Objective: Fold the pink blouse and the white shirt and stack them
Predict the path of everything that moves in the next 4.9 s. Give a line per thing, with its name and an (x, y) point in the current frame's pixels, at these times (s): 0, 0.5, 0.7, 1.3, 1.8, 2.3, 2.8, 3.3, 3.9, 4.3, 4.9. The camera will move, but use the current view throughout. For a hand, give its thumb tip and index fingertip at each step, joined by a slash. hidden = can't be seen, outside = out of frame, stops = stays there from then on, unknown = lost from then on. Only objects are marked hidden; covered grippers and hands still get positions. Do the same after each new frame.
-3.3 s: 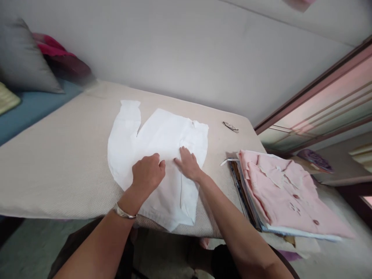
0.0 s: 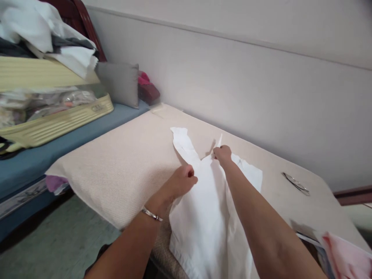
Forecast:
white shirt: (209, 208) (220, 209) (228, 187) (224, 220) (228, 222) (227, 221) (228, 224) (231, 225) (228, 225) (225, 225) (223, 224)
left hand: (195, 181)/(191, 180) (212, 223)/(205, 222) (213, 224)/(208, 221) (201, 214)/(200, 217) (190, 222)/(193, 212) (193, 215)/(196, 217) (200, 213)/(198, 217) (206, 210)/(208, 203) (205, 235)/(207, 208) (210, 225)/(208, 212) (200, 221)/(205, 215)
right hand: (213, 151)/(215, 152) (212, 151)/(217, 149) (182, 153)/(186, 149) (287, 202)/(286, 195) (268, 233)/(268, 215) (260, 240)/(255, 230) (326, 231)/(318, 236) (354, 235)/(344, 241) (325, 165)/(318, 169) unknown

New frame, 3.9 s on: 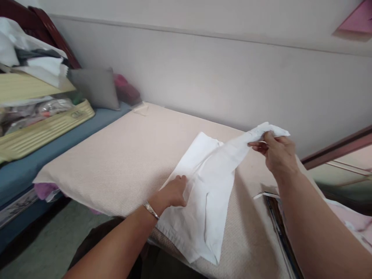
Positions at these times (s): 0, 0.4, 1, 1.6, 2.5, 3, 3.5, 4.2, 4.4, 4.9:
left hand: (184, 206)/(186, 186) (189, 198)/(188, 189) (180, 196)/(185, 192) (179, 197)/(178, 197) (172, 180)/(174, 181) (168, 186)/(168, 191) (167, 191)/(165, 191) (162, 192)/(162, 190) (161, 190)/(160, 187) (189, 186)/(186, 171)

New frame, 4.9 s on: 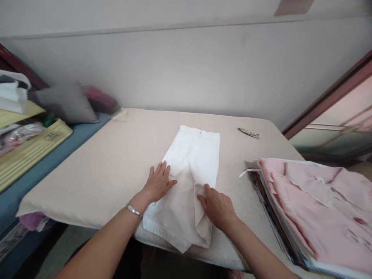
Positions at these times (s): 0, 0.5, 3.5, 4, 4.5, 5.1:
white shirt: (187, 184) (188, 183) (190, 176) (187, 178) (186, 184) (188, 184)
left hand: (175, 181)/(171, 167) (190, 165)/(186, 156) (168, 173)/(167, 177) (163, 182)/(162, 183) (162, 165)/(158, 164) (162, 163)/(166, 158)
right hand: (201, 195)/(205, 194) (205, 158)/(208, 161) (216, 178)/(215, 182) (215, 186)/(217, 186) (199, 183)/(205, 170) (217, 170)/(218, 164)

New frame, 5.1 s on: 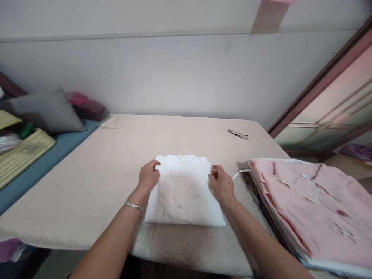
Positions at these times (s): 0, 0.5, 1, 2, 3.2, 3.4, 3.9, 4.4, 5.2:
left hand: (155, 171)/(159, 165) (165, 169)/(164, 161) (175, 178)/(171, 166) (162, 180)/(160, 178) (155, 173)/(152, 171) (155, 174)/(152, 172) (156, 175)/(153, 173) (157, 176)/(154, 174) (159, 177)/(155, 176)
right hand: (211, 174)/(212, 168) (205, 176)/(204, 165) (190, 189)/(196, 172) (206, 188)/(205, 188) (205, 186)/(210, 187) stops

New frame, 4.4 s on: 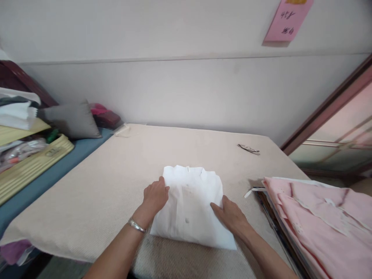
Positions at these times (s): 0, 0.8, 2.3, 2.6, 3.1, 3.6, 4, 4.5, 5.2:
white shirt: (192, 206) (192, 207) (193, 208) (189, 206) (186, 205) (235, 233) outside (371, 240) (364, 248)
left hand: (166, 187)/(163, 185) (168, 189)/(164, 187) (167, 190)/(164, 189) (162, 185)/(160, 186) (172, 193)/(168, 192) unknown
right hand: (215, 203)/(220, 204) (215, 203)/(219, 205) (215, 203)/(218, 204) (215, 203)/(219, 202) (214, 204)/(219, 200) (297, 230)/(282, 215) outside outside outside

